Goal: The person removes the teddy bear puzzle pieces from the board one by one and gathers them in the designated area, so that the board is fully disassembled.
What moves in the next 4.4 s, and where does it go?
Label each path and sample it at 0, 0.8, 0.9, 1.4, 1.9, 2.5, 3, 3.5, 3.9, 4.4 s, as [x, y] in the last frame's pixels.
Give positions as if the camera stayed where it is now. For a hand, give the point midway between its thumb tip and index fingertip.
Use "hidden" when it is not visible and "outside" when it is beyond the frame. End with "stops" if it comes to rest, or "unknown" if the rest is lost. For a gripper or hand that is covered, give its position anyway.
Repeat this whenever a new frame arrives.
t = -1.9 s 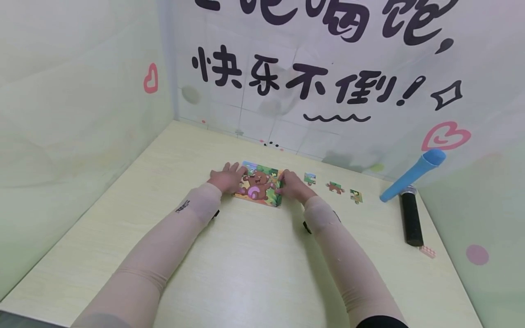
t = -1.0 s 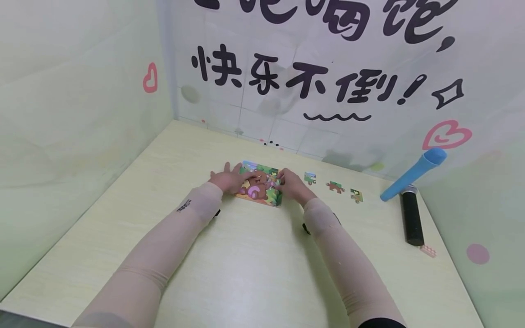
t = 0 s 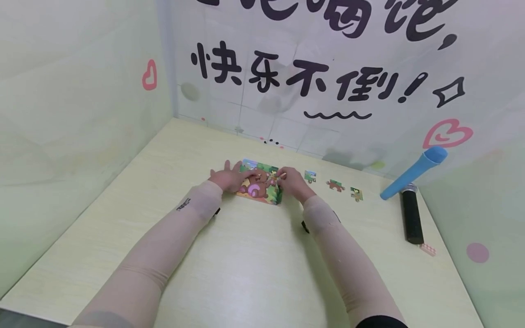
green and brown edge puzzle piece: [275, 180] [276, 180] [276, 179] [280, 176] [291, 178] [309, 183] [328, 190] [345, 198] [355, 203] [358, 209]
right hand: [276, 181] [276, 179] [276, 179] [281, 175] [294, 176] [314, 182] [335, 188] [353, 196] [363, 204] [365, 209]

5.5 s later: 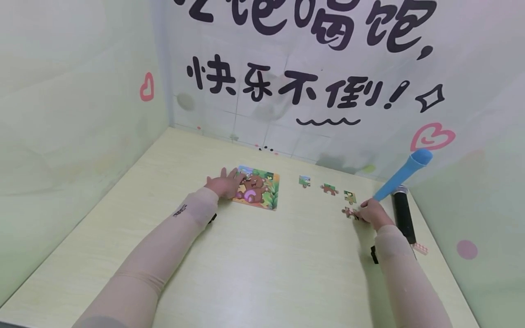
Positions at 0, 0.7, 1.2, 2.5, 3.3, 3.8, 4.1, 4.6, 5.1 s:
right hand: [362, 213] [360, 212] [357, 203] [300, 184] [267, 184] [263, 185] [261, 184] stops

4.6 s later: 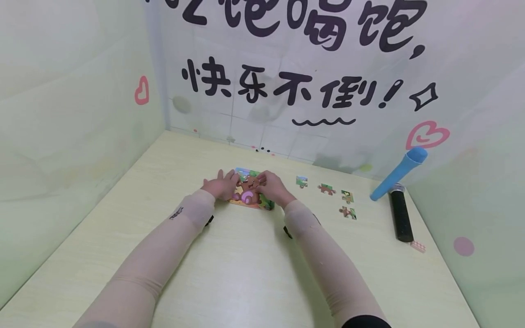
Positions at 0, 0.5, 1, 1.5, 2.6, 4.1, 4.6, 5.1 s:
brown teddy face puzzle piece: [253, 184] [252, 184] [252, 183] [253, 182] [290, 187] [327, 201] stops
right hand: [257, 185] [255, 184] [256, 184] [257, 183] [292, 184] [329, 198] [330, 197] [324, 189]

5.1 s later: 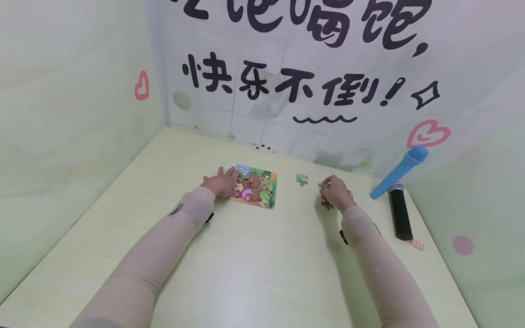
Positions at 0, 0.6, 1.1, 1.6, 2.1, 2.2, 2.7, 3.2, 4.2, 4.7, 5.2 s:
brown and yellow edge puzzle piece: [240, 181] [240, 181] [240, 181] [240, 181] [241, 181] [241, 181] [242, 180] [241, 178] [251, 173] [273, 174] [293, 181]
right hand: [324, 187] [294, 179] [265, 178] [250, 180] [249, 180] [249, 180] [248, 178] [243, 176] [251, 172] [274, 173] [295, 180]

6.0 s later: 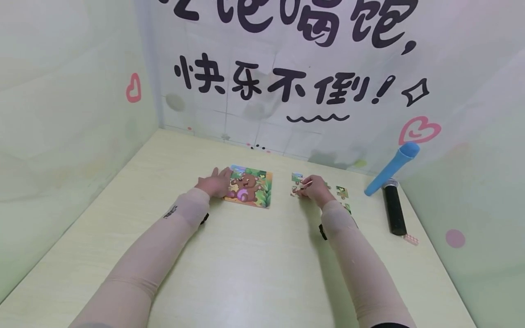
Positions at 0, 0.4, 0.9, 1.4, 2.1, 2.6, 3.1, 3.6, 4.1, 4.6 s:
right hand: [302, 190] [304, 189] [298, 190] [298, 190] [281, 188] [264, 198] [263, 200] [263, 200] [263, 198] [264, 194]

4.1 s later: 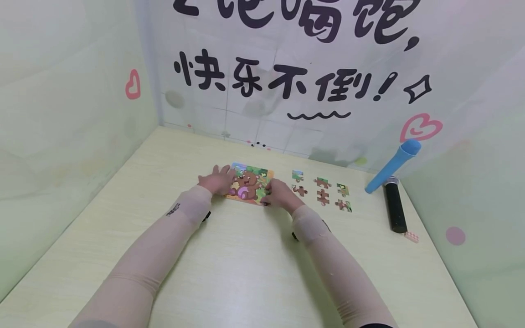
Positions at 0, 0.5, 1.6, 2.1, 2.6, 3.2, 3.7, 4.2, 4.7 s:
green leafy corner puzzle piece: [262, 195] [261, 194] [261, 193] [262, 193] [262, 193] [262, 192] [262, 191] [265, 192] [283, 192]
right hand: [264, 196] [265, 192] [264, 192] [265, 191] [266, 190] [265, 188] [267, 188] [272, 189] [289, 191]

